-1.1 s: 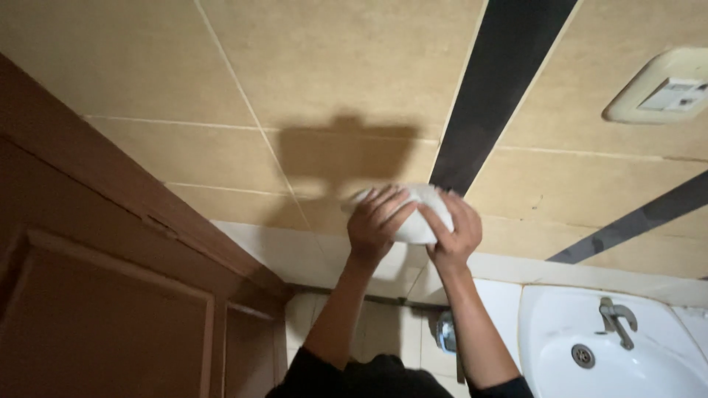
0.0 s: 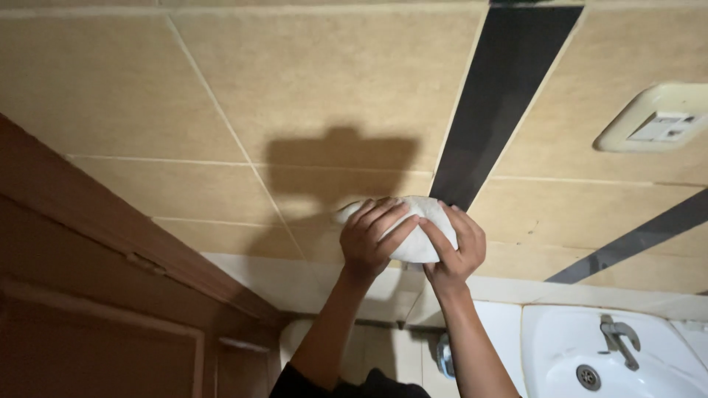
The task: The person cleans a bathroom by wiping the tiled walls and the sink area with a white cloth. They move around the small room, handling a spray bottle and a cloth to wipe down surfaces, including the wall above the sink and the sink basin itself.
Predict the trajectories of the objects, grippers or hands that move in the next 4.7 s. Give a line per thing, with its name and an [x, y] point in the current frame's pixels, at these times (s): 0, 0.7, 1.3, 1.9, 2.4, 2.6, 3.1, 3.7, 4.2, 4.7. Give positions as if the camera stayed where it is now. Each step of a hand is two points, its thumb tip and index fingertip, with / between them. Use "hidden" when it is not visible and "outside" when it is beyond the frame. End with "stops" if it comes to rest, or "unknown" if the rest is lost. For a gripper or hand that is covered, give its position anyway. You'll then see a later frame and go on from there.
white cloth: [407, 228] [404, 248] [422, 214] [407, 246] [420, 207] [410, 225] [403, 250] [411, 216] [401, 250] [416, 207]
left hand: [407, 225]/[416, 217] [405, 249]/[412, 241] [418, 212]/[425, 204] [404, 248]/[413, 237] [414, 202]/[419, 193] [404, 228]/[413, 218] [403, 253]/[411, 243] [406, 214]/[414, 204] [394, 250]/[405, 240] [414, 202]/[418, 192]
right hand: [418, 226]/[423, 216] [425, 262]/[420, 244] [427, 214]/[435, 203] [428, 258]/[423, 238] [429, 205]/[432, 187] [418, 231]/[423, 218] [424, 262]/[420, 244] [421, 220]/[423, 206] [420, 262]/[415, 243] [429, 213]/[431, 192]

